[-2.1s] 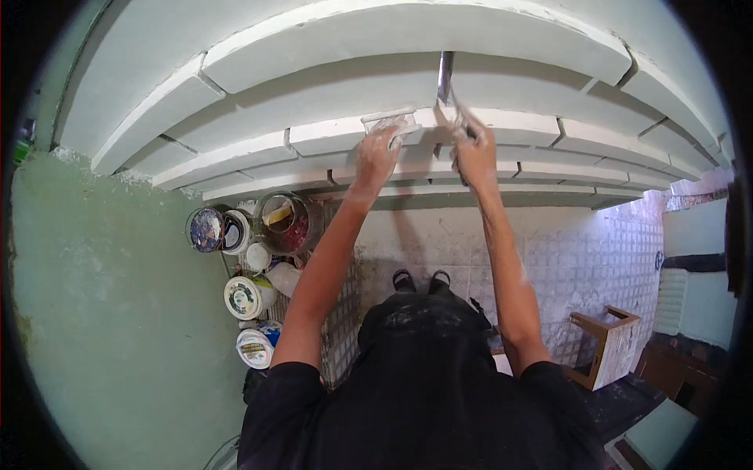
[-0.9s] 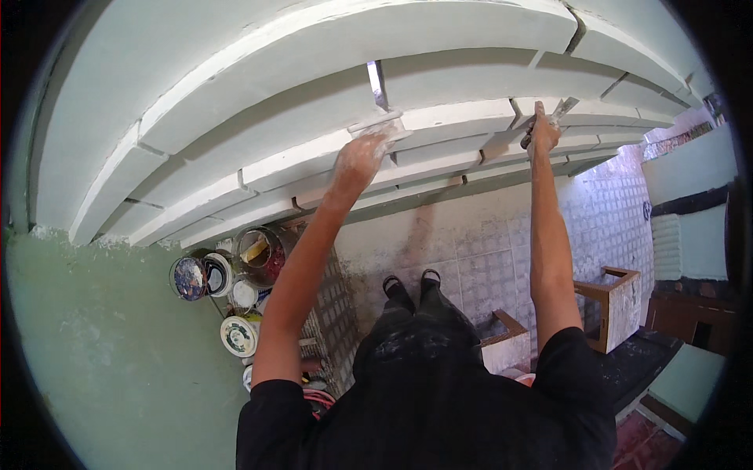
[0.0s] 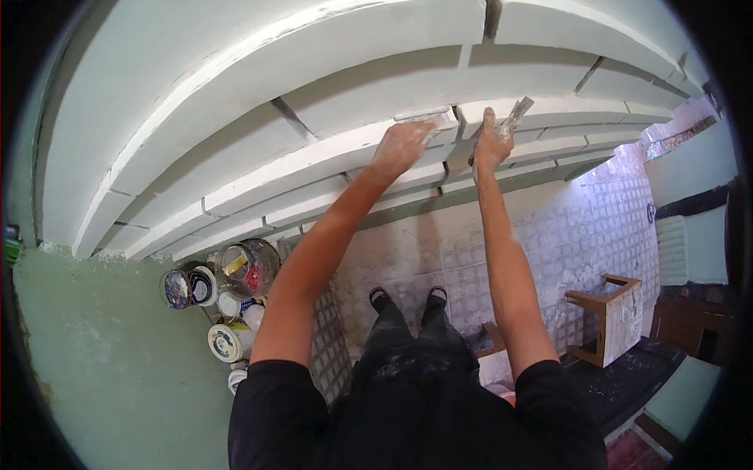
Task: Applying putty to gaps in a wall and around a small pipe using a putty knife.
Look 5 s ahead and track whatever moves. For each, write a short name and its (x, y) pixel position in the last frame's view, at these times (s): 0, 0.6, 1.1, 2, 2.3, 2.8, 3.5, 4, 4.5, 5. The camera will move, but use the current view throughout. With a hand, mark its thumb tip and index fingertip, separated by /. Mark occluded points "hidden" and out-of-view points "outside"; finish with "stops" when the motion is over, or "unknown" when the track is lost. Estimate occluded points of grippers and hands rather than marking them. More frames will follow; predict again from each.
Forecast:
putty knife with black handle: (506, 126) (500, 120) (499, 119) (498, 121) (500, 117) (437, 123) (430, 113) (430, 119) (424, 120) (416, 119)
folded white sandpaper: (426, 120) (441, 112) (421, 120) (373, 131) (320, 149) (359, 160) (389, 167) (428, 130) hidden hidden
left hand: (421, 141)/(428, 127) (446, 131)/(453, 119) (422, 139)/(428, 124) (369, 145)/(380, 131) (333, 156)/(337, 140) (357, 166)/(355, 151) (396, 169)/(387, 171) (438, 138)/(400, 120) (432, 127)/(391, 120) (423, 124)/(389, 123)
right hand: (486, 111)/(504, 123) (480, 108)/(494, 117) (479, 111)/(504, 124) (478, 110)/(502, 123) (483, 125)/(503, 124) (447, 137)/(443, 114) (452, 120)/(434, 104) (457, 128)/(431, 111) (447, 128)/(426, 115) (438, 130)/(417, 114)

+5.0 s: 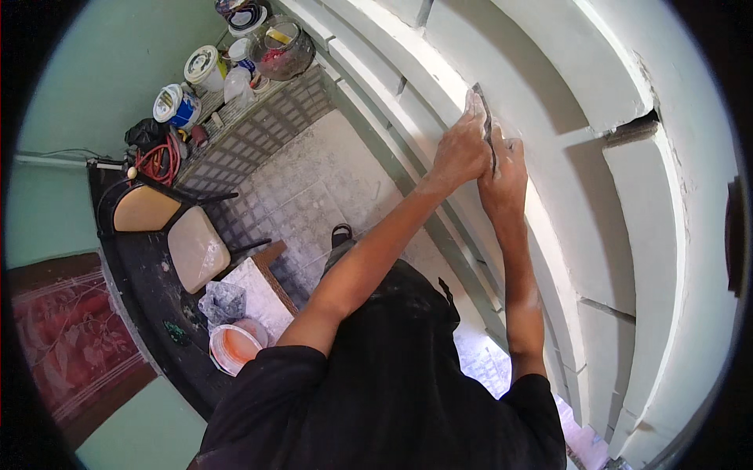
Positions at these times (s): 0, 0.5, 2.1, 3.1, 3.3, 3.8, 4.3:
putty knife with black handle: (487, 128) (481, 114) (474, 118) (487, 131) (486, 132) (479, 119) (478, 120)
left hand: (485, 137)/(472, 105) (480, 123)/(469, 98) (439, 131)/(454, 91) (457, 136)/(465, 99) (469, 141)/(471, 102) (474, 127)/(465, 89) (472, 124)/(465, 89)
right hand: (485, 152)/(493, 126) (480, 147)/(488, 118) (490, 130)/(481, 128) (486, 155)/(494, 132) (485, 158)/(494, 133) (478, 145)/(486, 123) (474, 144)/(483, 122)

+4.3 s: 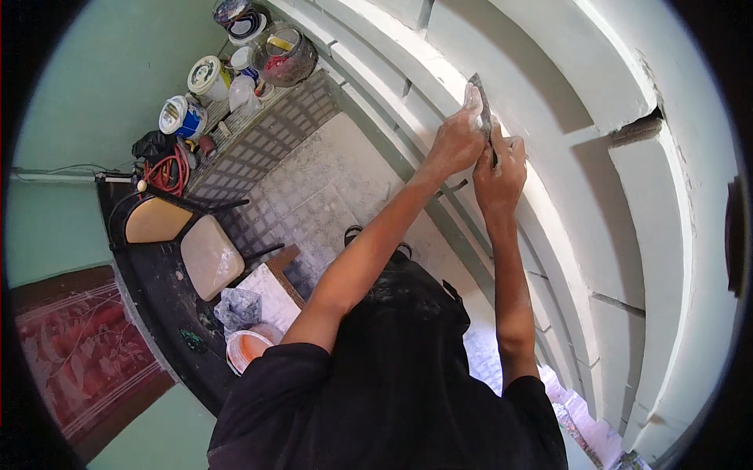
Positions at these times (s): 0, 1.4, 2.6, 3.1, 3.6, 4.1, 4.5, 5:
putty knife with black handle: (486, 120) (472, 102) (462, 85) (458, 78) (459, 77) (461, 63) (468, 65) (461, 57)
folded white sandpaper: (475, 121) (460, 103) hidden hidden hidden hidden hidden (451, 65)
left hand: (480, 124)/(471, 89) (462, 108)/(461, 83) (457, 93)/(448, 66) (450, 84)/(443, 56) (453, 83)/(441, 53) (456, 75)/(444, 43) (461, 87)/(453, 52) (461, 78)/(445, 44)
right hand: (483, 144)/(490, 122) (474, 129)/(477, 103) (464, 112)/(469, 88) (459, 102)/(460, 79) (459, 100)/(465, 77) (460, 85)/(468, 65) (467, 89)/(476, 69) (464, 79)/(471, 57)

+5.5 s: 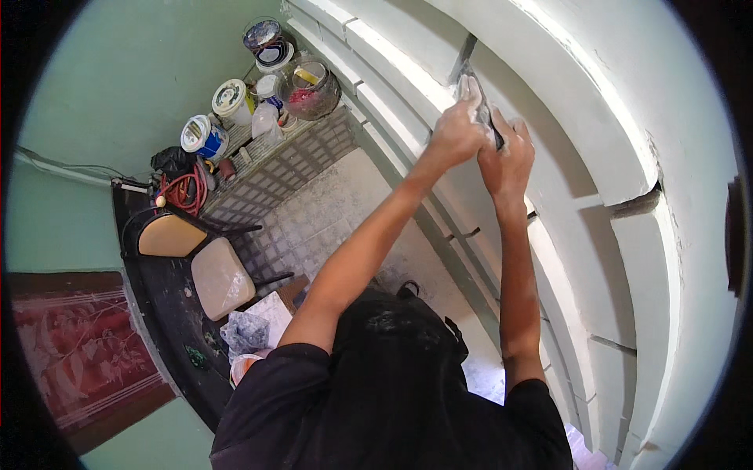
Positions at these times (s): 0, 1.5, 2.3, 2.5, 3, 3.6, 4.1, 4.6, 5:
putty knife with black handle: (485, 112) (485, 104) (506, 117) (495, 100) (494, 93) (488, 86) (487, 99) (470, 278) (469, 289)
folded white sandpaper: (473, 115) (472, 109) hidden hidden hidden hidden (458, 86) (390, 130) (411, 87)
left hand: (484, 130)/(477, 102) (481, 126)/(469, 83) (502, 139)/(489, 88) (498, 127)/(480, 81) (490, 114)/(477, 70) (484, 106)/(478, 71) (462, 98)/(463, 77) (394, 128)/(384, 114) (416, 85)/(408, 68)
right hand: (487, 132)/(494, 109) (488, 126)/(492, 101) (506, 141)/(514, 117) (500, 129)/(508, 105) (499, 116)/(505, 93) (493, 106)/(502, 84) (494, 126)/(501, 102) (470, 298)/(478, 284) (465, 308)/(474, 292)

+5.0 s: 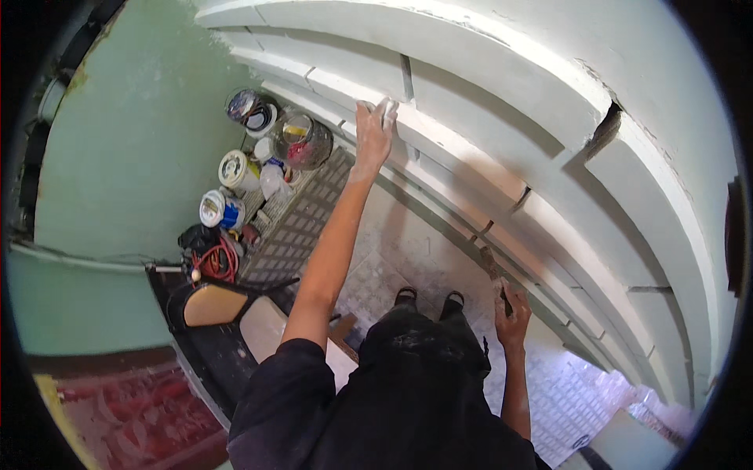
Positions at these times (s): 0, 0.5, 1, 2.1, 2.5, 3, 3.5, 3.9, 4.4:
putty knife with black handle: (498, 282) (457, 301) (450, 304) (449, 319) (471, 335) (485, 344) (492, 356) (498, 366) (500, 372)
folded white sandpaper: (384, 112) (401, 109) (451, 138) (469, 151) (508, 180) (527, 193) (548, 214) (588, 254) (596, 267)
left hand: (387, 109)/(376, 96) (397, 118)/(391, 111) (449, 160)/(456, 149) (471, 187)/(479, 166) (495, 204)/(509, 188) (521, 220)/(538, 203) (527, 232)/(555, 218) (569, 266)/(591, 250) (576, 274)/(598, 266)
right hand: (498, 301)/(503, 283) (455, 321)/(465, 308) (452, 325)/(459, 307) (447, 338)/(455, 323) (465, 352)/(475, 339) (479, 360)/(491, 348) (484, 372)/(497, 359) (487, 382)/(500, 371) (492, 387)/(504, 377)

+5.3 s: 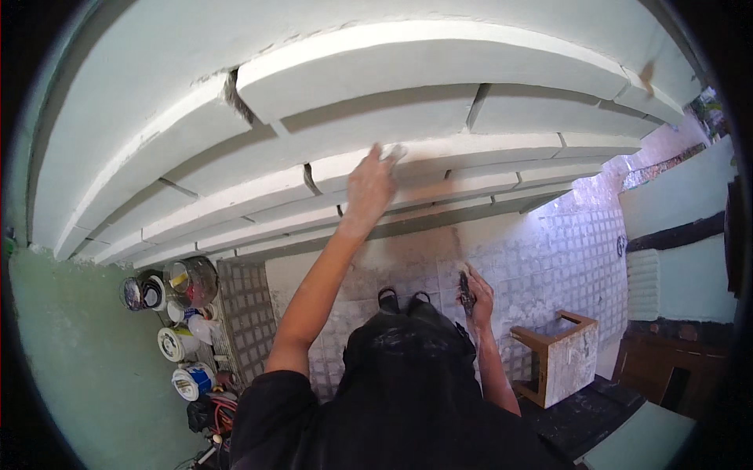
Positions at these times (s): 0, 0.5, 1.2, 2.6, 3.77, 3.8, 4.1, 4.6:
putty knife with black handle: (464, 283) (471, 216) (426, 138) (418, 121) (435, 113) (439, 112) (422, 112) (449, 109)
folded white sandpaper: (394, 155) (372, 189) (387, 150) (371, 131) (394, 120) (398, 119) (377, 123) (418, 113)
left hand: (384, 173)/(393, 154) (384, 201)/(382, 201) (391, 165)/(395, 153) (383, 142)/(386, 126) (398, 131)/(397, 126) (401, 130)/(399, 125) (384, 134)/(383, 129) (418, 125)/(415, 120)
right hand: (469, 279)/(465, 264) (472, 224)/(489, 199) (409, 133)/(452, 129) (429, 113)/(452, 114) (443, 102)/(452, 101) (447, 101)/(453, 100) (435, 103)/(448, 104) (467, 97)/(468, 97)

